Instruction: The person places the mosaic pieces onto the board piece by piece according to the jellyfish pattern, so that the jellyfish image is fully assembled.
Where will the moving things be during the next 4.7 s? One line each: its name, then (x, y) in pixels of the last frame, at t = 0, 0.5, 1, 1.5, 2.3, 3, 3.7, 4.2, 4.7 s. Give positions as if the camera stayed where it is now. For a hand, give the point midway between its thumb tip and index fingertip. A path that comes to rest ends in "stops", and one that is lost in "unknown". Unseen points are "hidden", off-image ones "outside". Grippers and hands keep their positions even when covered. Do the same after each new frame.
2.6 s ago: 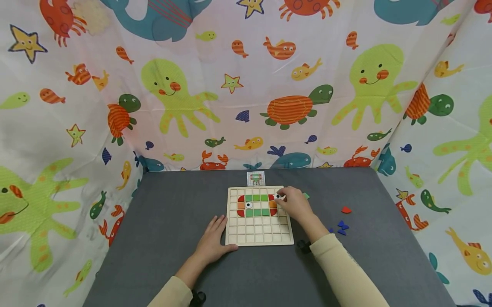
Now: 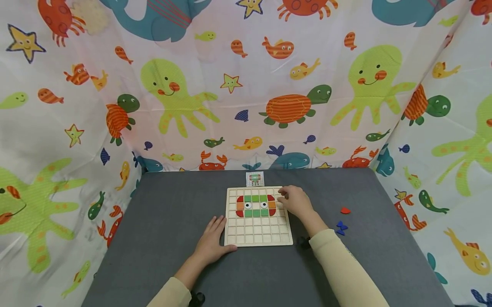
green square tile: hidden hidden (303, 196) (304, 197) (294, 192) (279, 199) (262, 212) (257, 220) (256, 221)
right hand: (279, 195) (294, 191) (302, 194) (304, 196) (295, 192) (278, 198) (262, 212) (257, 220) (257, 221)

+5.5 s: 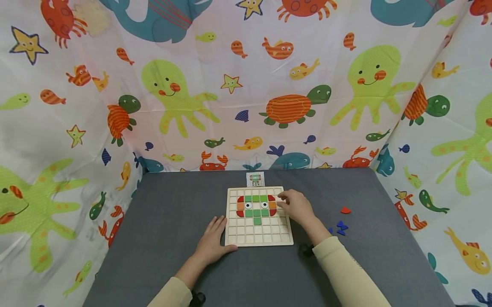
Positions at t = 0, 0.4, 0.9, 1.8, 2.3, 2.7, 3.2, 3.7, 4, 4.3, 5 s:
red quarter-circle tile: (294, 196) (294, 196) (295, 197) (297, 201) (297, 202) (295, 202) (283, 201) (264, 209) (255, 216) (251, 218) (249, 220)
right hand: (279, 200) (293, 194) (294, 196) (297, 201) (296, 202) (295, 202) (282, 202) (265, 211) (255, 216) (252, 219) (250, 221)

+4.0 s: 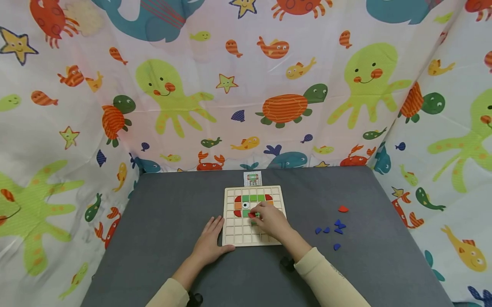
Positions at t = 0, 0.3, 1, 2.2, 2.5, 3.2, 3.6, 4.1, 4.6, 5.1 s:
red quarter-circle tile: (343, 209) (343, 209) (343, 209) (343, 209) (343, 209) (343, 209) (343, 209) (333, 206) (316, 203) (297, 205)
right hand: (252, 216) (249, 219) (247, 221) (277, 199) (291, 197) (338, 201) (342, 208) (331, 206) (315, 203) (296, 205)

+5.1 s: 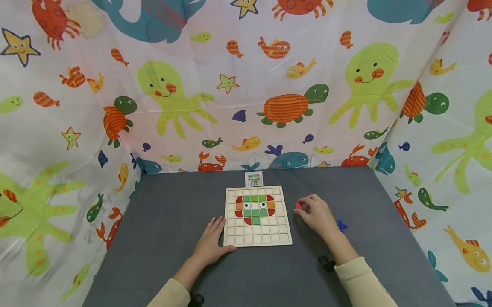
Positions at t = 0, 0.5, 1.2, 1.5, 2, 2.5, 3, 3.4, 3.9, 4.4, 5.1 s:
red quarter-circle tile: (298, 206) (286, 208) (268, 216) (264, 219) stops
right hand: (297, 205) (284, 208) (268, 216) (264, 219) stops

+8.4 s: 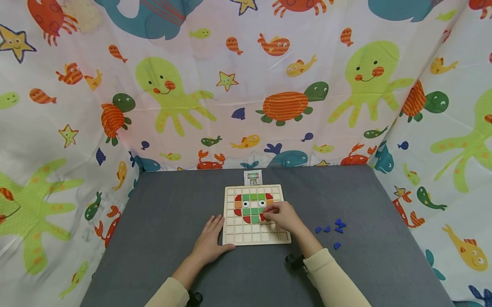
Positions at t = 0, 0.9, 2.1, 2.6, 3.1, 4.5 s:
right hand: (265, 213) (264, 215) (267, 205) (270, 205) (286, 208) (316, 229)

